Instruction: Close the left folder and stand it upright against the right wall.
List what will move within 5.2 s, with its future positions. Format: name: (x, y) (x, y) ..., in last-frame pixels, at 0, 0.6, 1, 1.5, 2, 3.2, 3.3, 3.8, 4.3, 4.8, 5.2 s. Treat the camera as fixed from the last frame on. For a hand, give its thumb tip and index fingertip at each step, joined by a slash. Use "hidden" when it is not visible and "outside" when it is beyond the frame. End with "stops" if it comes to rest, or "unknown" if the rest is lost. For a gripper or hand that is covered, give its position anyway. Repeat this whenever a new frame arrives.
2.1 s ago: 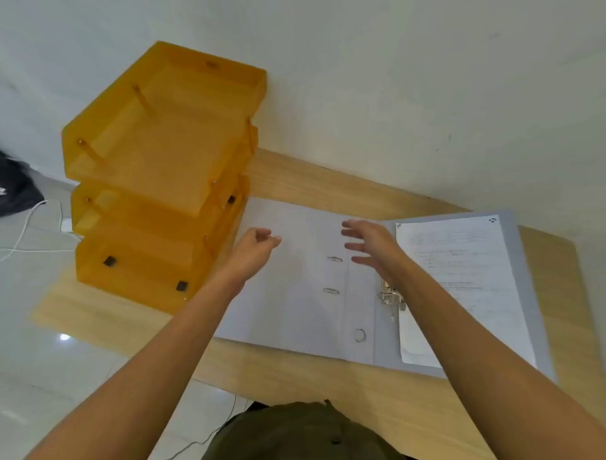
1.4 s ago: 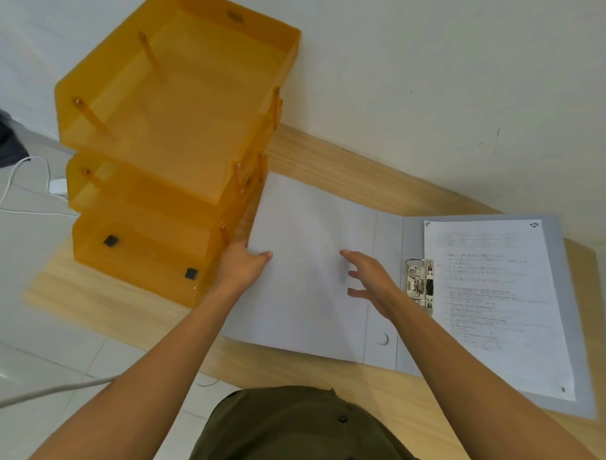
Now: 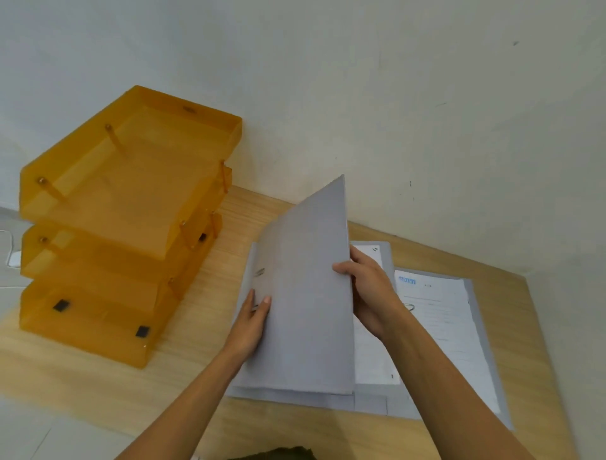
grey lever arch folder: (308, 304) (326, 316) (309, 314) (309, 315) (317, 316) (522, 276) (542, 292) (586, 324) (580, 319) (585, 302) (585, 302)
left hand: (269, 294)/(253, 286) (287, 324)/(271, 313) (275, 327)/(256, 313) (283, 337)/(261, 312) (281, 298)/(299, 308) (528, 385)/(516, 287) (563, 397)/(553, 304) (603, 396)/(604, 333) (591, 396)/(579, 328) (600, 377)/(582, 311) (587, 382)/(567, 326)
right hand: (334, 270)/(323, 250) (371, 331)/(393, 300) (348, 332)/(372, 298) (334, 353)/(346, 316) (306, 308)/(317, 296) (532, 366)/(534, 306) (558, 382)/(564, 323) outside outside outside outside

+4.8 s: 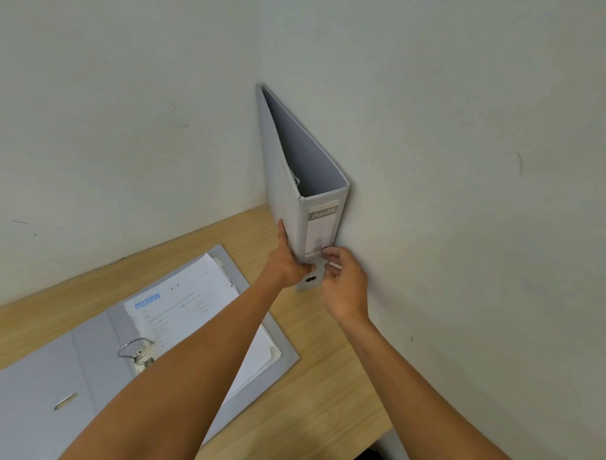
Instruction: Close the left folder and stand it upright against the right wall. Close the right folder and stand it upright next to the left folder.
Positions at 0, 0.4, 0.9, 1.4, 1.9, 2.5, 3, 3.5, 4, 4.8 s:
grey lever arch folder: (303, 197) (305, 196) (323, 188) stops
grey lever arch folder: (109, 370) (109, 370) (109, 370) (109, 370) (109, 370) (17, 445) (67, 411) (137, 371) (143, 378) (136, 327)
left hand: (314, 268)/(278, 219) (307, 281)/(282, 239) (177, 330)/(181, 314) outside outside outside outside outside outside/(39, 455) (82, 372)/(113, 346)
right hand: (332, 276)/(323, 252) (327, 277)/(323, 250) (224, 323)/(211, 303) outside/(51, 446) outside outside outside (131, 374)/(141, 318) (150, 431)/(163, 378) (78, 335)/(109, 312)

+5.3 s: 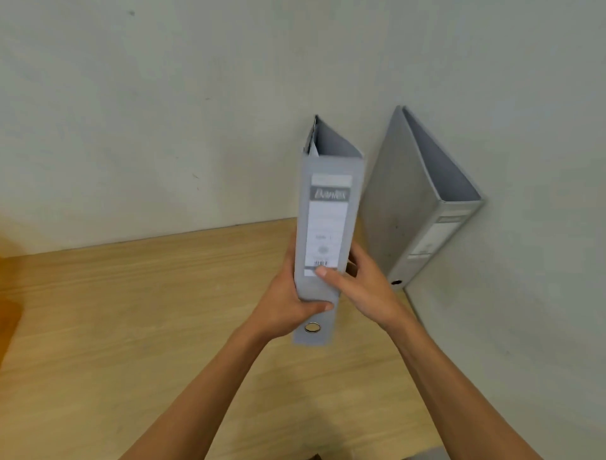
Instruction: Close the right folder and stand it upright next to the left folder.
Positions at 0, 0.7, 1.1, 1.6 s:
grey lever arch folder: (327, 228) (370, 234) (370, 217) (369, 213)
left hand: (334, 303)/(311, 240) (373, 298)/(350, 237) (375, 278)/(356, 223) (378, 272)/(355, 217)
right hand: (316, 265)/(325, 230) (380, 285)/(393, 272) (400, 270)/(401, 263) (398, 264)/(401, 257)

